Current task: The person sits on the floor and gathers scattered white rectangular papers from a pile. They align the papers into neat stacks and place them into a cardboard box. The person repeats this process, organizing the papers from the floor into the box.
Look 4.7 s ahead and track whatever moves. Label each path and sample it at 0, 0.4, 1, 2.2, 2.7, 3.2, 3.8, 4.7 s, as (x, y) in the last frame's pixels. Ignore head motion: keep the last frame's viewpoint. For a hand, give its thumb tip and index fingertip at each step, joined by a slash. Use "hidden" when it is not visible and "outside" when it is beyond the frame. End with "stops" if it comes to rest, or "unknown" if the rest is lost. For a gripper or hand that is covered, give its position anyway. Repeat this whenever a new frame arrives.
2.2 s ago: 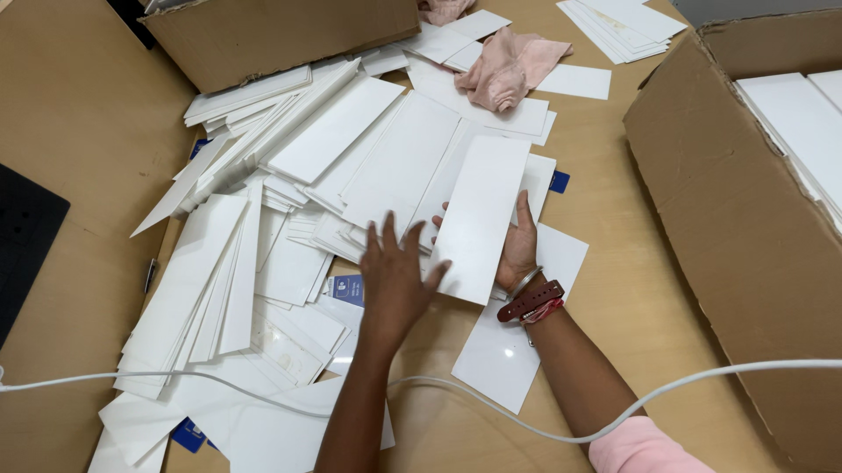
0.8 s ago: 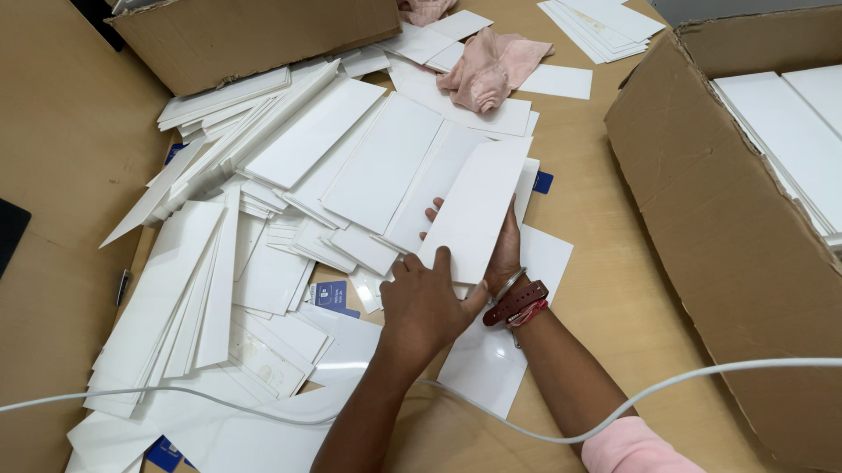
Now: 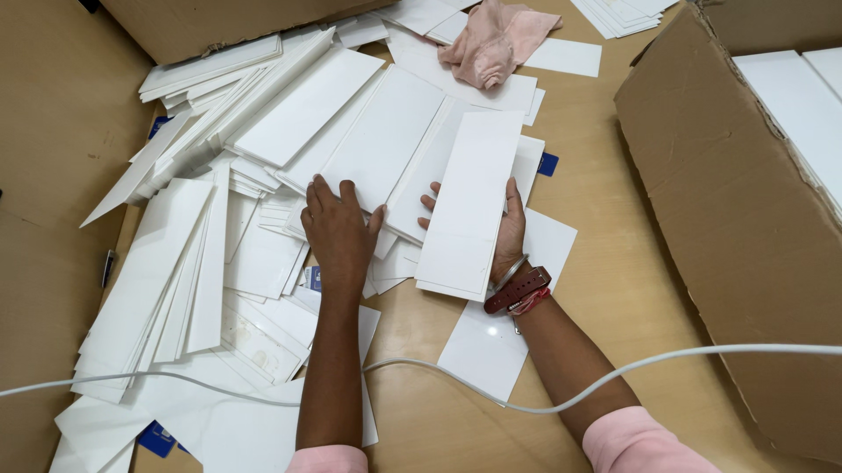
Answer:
stack of white papers: (470, 204) (471, 199) (474, 197) (485, 214) (472, 205) (472, 203) (497, 195) (527, 187)
white paper sheet: (383, 138) (375, 136) (473, 191) hidden hidden hidden hidden hidden
white paper sheet: hidden hidden (378, 131) (446, 177) (472, 195) (472, 195) hidden hidden
white paper sheet: hidden hidden hidden (379, 138) (383, 135) (368, 146) (497, 186) (530, 179)
left hand: (382, 211)/(345, 191) (382, 188)/(345, 196) (435, 219)/(398, 187) (453, 243)/(398, 219) (390, 205)/(352, 168) (375, 211)/(327, 195) (493, 257)/(443, 222) (435, 229)/(399, 208)
right hand: (515, 178)/(452, 171) (520, 174)/(456, 167) (528, 176)/(462, 169) (532, 173)/(465, 163) (538, 178)/(457, 167) (533, 178)/(458, 168) (550, 175)/(477, 158) (574, 168)/(518, 152)

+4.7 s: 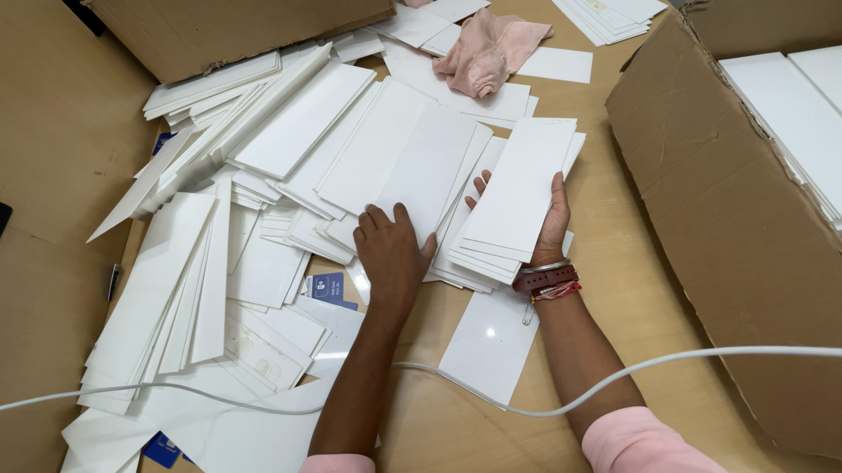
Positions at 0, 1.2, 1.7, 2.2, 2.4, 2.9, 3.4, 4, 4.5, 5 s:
stack of white papers: (518, 194) (513, 199) (509, 198) (506, 200) (510, 203) (495, 203) (494, 203) (489, 204) (473, 208) (471, 215)
white paper sheet: (424, 171) (511, 197) (510, 195) hidden hidden hidden hidden hidden hidden hidden
white paper sheet: hidden (439, 178) (403, 164) (504, 191) (512, 195) (496, 195) (494, 195) hidden hidden hidden
white paper sheet: hidden hidden hidden (436, 174) (436, 174) (424, 179) (404, 179) (489, 196) (473, 200) (471, 206)
left hand: (430, 239)/(394, 219) (451, 250)/(412, 206) (424, 223)/(382, 205) (461, 235)/(419, 199) (436, 253)/(394, 208) (426, 251)/(384, 216) (423, 249)/(377, 218) (418, 222)/(383, 190) (372, 218)/(331, 191) (372, 205)/(318, 185)
right hand: (563, 174)/(508, 161) (566, 180)/(505, 161) (561, 176)/(500, 166) (553, 174)/(489, 159) (570, 182)/(496, 165) (547, 177)/(481, 167) (546, 179)/(481, 170) (531, 169)/(474, 163) (511, 169)/(453, 175) (506, 176)/(450, 181)

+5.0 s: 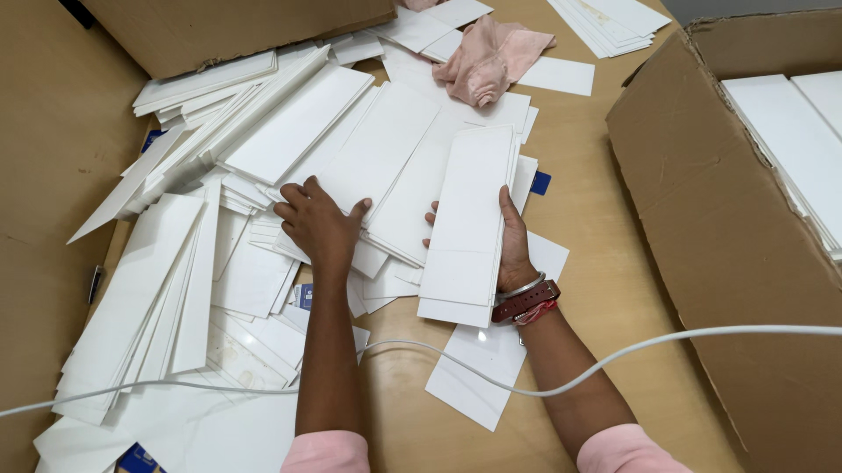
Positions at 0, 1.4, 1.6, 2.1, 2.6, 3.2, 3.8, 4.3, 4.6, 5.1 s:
stack of white papers: (470, 223) (513, 213) (505, 215) (496, 211) (517, 212) (508, 214) (505, 214) (503, 213) (511, 225) (526, 216)
white paper sheet: (378, 151) (515, 209) (506, 212) (494, 205) hidden hidden hidden hidden hidden hidden
white paper sheet: hidden (440, 173) (439, 174) (422, 169) (519, 205) (508, 206) (505, 205) (503, 204) hidden hidden
stained white paper sheet: hidden hidden hidden (452, 184) (452, 184) (437, 186) (433, 189) (396, 186) (486, 204) (533, 220)
left hand: (367, 208)/(312, 186) (434, 254)/(406, 210) (435, 247)/(400, 204) (430, 227)/(385, 207) (439, 243)/(409, 206) (421, 242)/(384, 206) (427, 252)/(375, 207) (360, 207)/(343, 203) (429, 218)/(418, 222) (420, 268)/(386, 216)
right hand: (507, 185)/(449, 187) (585, 190)/(502, 161) (572, 190)/(495, 165) (548, 184)/(484, 172) (589, 193)/(515, 157) (568, 188)/(503, 163) (563, 184)/(500, 163) (560, 184)/(494, 168) (560, 184)/(509, 160) (576, 188)/(514, 160)

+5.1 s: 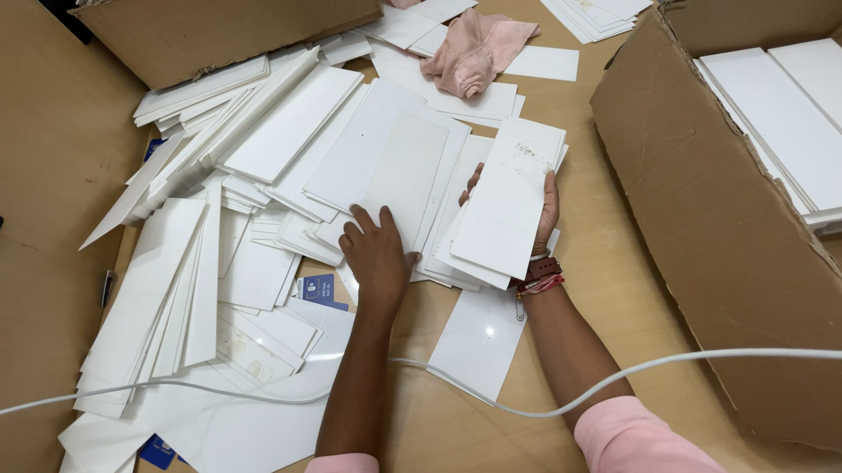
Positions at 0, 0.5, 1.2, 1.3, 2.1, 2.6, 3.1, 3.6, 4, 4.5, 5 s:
stack of white papers: (509, 201) (507, 204) (543, 203) (542, 203) (506, 207) (508, 205) (520, 198) (496, 185) (562, 190) (519, 209) (531, 207)
white paper sheet: (401, 180) (479, 182) (546, 193) (545, 194) (504, 200) hidden hidden hidden hidden hidden hidden
white paper sheet: hidden hidden (472, 196) (472, 195) (451, 169) (505, 204) (522, 194) (487, 184) (560, 184) (517, 205) hidden
white paper sheet: hidden hidden hidden hidden hidden (458, 202) (458, 202) (458, 202) (481, 190) (483, 189) (535, 202)
left hand: (413, 258)/(378, 209) (476, 237)/(431, 193) (491, 276)/(463, 226) (491, 273)/(464, 222) (429, 212)/(424, 198) (515, 276)/(517, 246) (515, 277)/(514, 243) (472, 275)/(461, 233) (479, 252)/(454, 222) (472, 237)/(468, 211) (540, 284)/(541, 242)
right hand: (554, 171)/(495, 149) (542, 169)/(503, 155) (598, 175)/(529, 148) (595, 177)/(532, 148) (543, 187)/(500, 171) (541, 182)/(492, 178) (555, 178)/(494, 169) (486, 187)/(468, 185) (580, 168)/(528, 162) (541, 186)/(506, 176) (569, 183)/(520, 172)

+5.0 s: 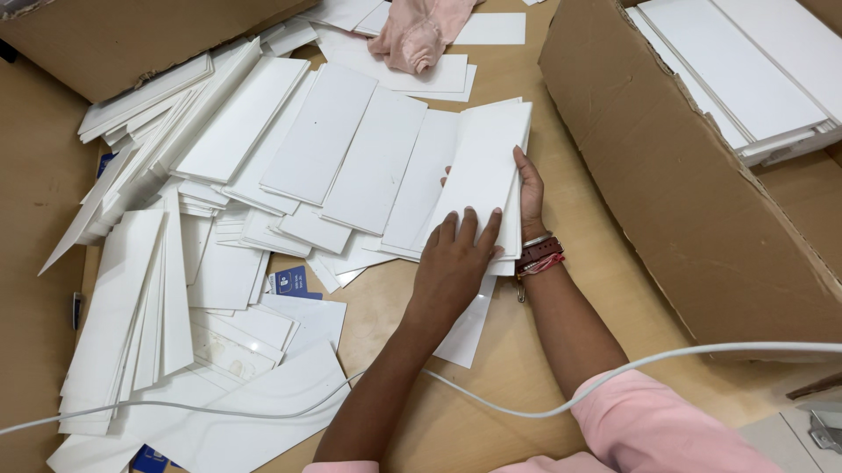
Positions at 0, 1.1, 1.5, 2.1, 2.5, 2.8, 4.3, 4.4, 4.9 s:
stack of white papers: (484, 177) (492, 181) (468, 189) (421, 205) (421, 203) (423, 203) (425, 200) stops
white paper sheet: (482, 171) (490, 178) (461, 189) hidden hidden hidden hidden hidden hidden
white paper sheet: (421, 177) (417, 182) (311, 174) (314, 168) (329, 171) (336, 150) (334, 169) (349, 168) (417, 196)
left hand: (500, 251)/(496, 211) (418, 244)/(375, 201) (335, 229)/(287, 191) (346, 221)/(294, 215) (356, 224)/(310, 210) (351, 204)/(324, 205) (307, 206)/(283, 205) (316, 202)/(301, 205) (377, 243)/(369, 221)
right hand: (518, 149)/(472, 144) (537, 148)/(483, 127) (498, 156)/(453, 151) (448, 166)/(401, 170) (446, 164)/(399, 169) (446, 165)/(400, 169) (449, 164)/(404, 166) (449, 163)/(405, 165) (445, 181)/(424, 176)

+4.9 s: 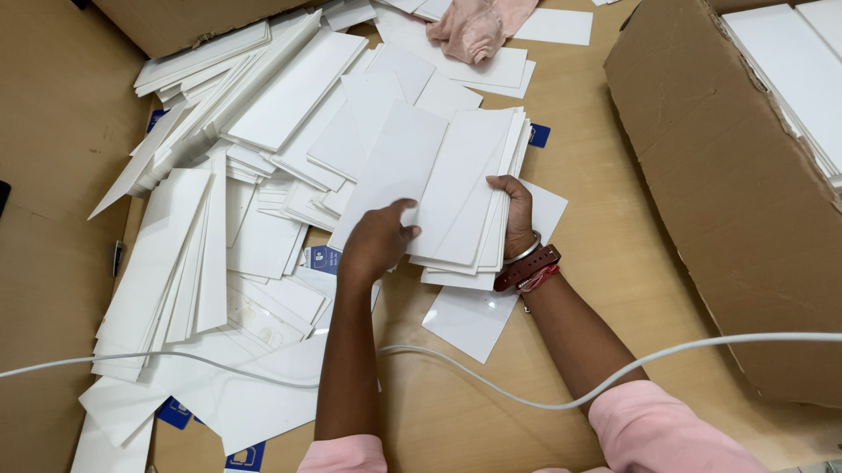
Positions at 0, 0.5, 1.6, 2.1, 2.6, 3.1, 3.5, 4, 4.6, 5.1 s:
stack of white papers: (472, 193) (470, 193) (469, 196) (472, 182) (399, 181) (379, 198) (363, 216) (367, 228) (359, 246) (338, 262)
white paper sheet: (391, 173) (393, 164) (446, 190) hidden hidden hidden hidden hidden hidden hidden
left hand: (416, 229)/(409, 206) (406, 235)/(372, 186) (484, 258)/(441, 215) (478, 288)/(419, 217) (436, 302)/(355, 220) (431, 309)/(349, 228) (427, 310)/(344, 229) (431, 309)/(345, 233) (427, 307)/(342, 238) (407, 291)/(289, 209)
right hand: (492, 174)/(469, 167) (490, 170)/(445, 165) (493, 163)/(456, 160) (482, 170)/(434, 169) (388, 244)/(372, 188) (360, 213)/(371, 55) (318, 236)/(305, 163) (326, 257)/(316, 201) (348, 301)/(297, 251) (324, 326)/(286, 259)

